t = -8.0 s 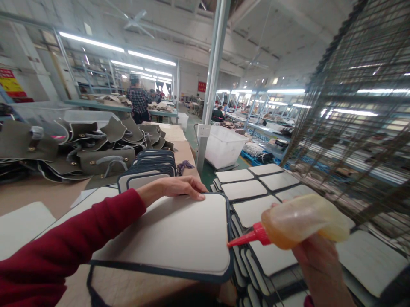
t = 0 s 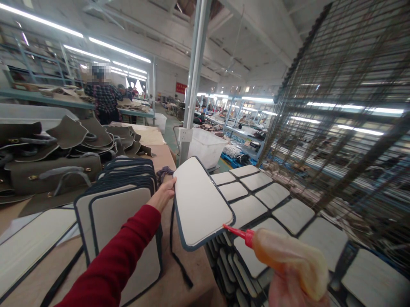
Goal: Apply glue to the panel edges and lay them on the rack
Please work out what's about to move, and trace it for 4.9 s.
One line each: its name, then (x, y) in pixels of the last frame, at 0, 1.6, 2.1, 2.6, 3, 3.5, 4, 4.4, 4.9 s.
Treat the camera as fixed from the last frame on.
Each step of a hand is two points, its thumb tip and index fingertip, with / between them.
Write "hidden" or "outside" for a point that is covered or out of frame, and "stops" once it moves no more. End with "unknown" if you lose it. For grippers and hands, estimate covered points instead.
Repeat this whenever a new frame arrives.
glue squeeze bottle with red nozzle: (285, 256) hidden (310, 248) (274, 228) (253, 217) (241, 226) (342, 216) (330, 212) (332, 220)
white panel with dark trim: (200, 203) (204, 200) (202, 193) (222, 195) (238, 194) (212, 207) (196, 220) (191, 231) (188, 232)
left hand: (179, 178)/(181, 175) (179, 171)/(180, 168) (176, 174)/(175, 171) (197, 192)/(200, 185) (194, 214)/(196, 208) (222, 192)/(225, 182) (210, 199)/(220, 188) (206, 209)/(220, 201) (207, 211)/(221, 206)

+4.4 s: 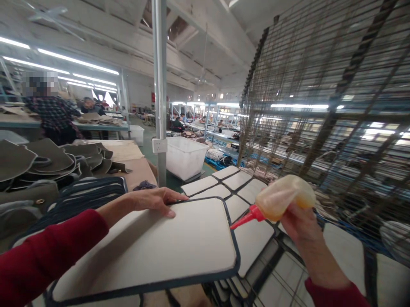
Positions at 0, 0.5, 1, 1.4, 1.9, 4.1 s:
glue squeeze bottle with red nozzle: (282, 199) (283, 206) (286, 215) (287, 219) (287, 218) hidden
white panel with dark trim: (160, 247) (155, 250) (150, 247) (146, 248) (147, 246) (164, 249)
left hand: (175, 220)/(193, 208) (174, 222)/(193, 213) (170, 220)/(191, 211) (165, 220)/(187, 209) (162, 216)/(181, 203) (169, 212)/(176, 198)
right hand: (289, 199)/(285, 188) (290, 205)/(281, 191) (290, 214)/(282, 193) (289, 217)/(284, 195) (294, 219)/(292, 200) unknown

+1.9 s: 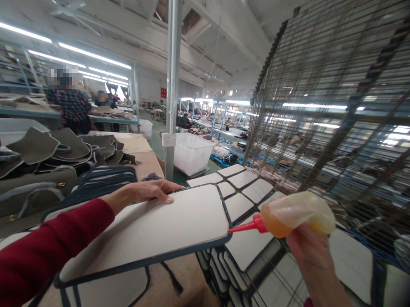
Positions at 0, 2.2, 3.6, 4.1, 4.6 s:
glue squeeze bottle with red nozzle: (293, 216) hidden hidden hidden (238, 231)
white panel with dark trim: (157, 230) (171, 235) (180, 227) (180, 217) (179, 205)
left hand: (172, 204)/(189, 194) (178, 202)/(183, 190) (182, 189)/(185, 183) (181, 185)/(183, 179) (178, 180)/(174, 174)

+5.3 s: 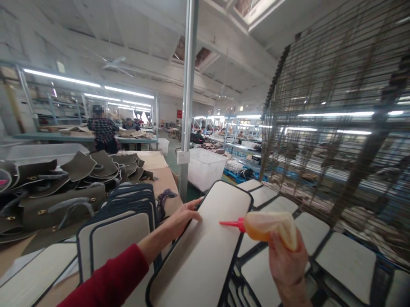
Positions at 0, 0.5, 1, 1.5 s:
glue squeeze bottle with red nozzle: (268, 228) (277, 216) (269, 226) (243, 243)
white panel with dark trim: (205, 247) (212, 252) (202, 245) (203, 238)
left hand: (201, 219)/(207, 199) (208, 225)/(210, 203) (199, 218)/(205, 197) (205, 216)/(213, 199)
right hand: (269, 231)/(280, 225) (279, 220)/(289, 216) (272, 228)/(281, 224) (246, 236)/(258, 230)

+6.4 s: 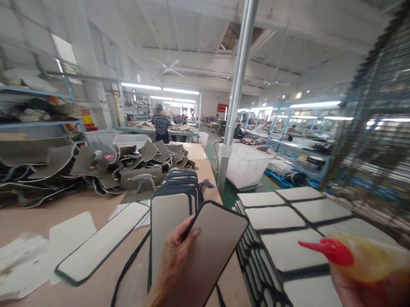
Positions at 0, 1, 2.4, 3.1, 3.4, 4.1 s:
glue squeeze bottle with red nozzle: hidden outside (384, 261) outside outside hidden
white panel with dark trim: (205, 256) outside (234, 273) (233, 269) (247, 268) (278, 277)
left hand: (197, 229)/(196, 219) outside (275, 282)/(280, 290) (281, 276)/(277, 275) (301, 269)/(289, 267) (335, 261)/(304, 250)

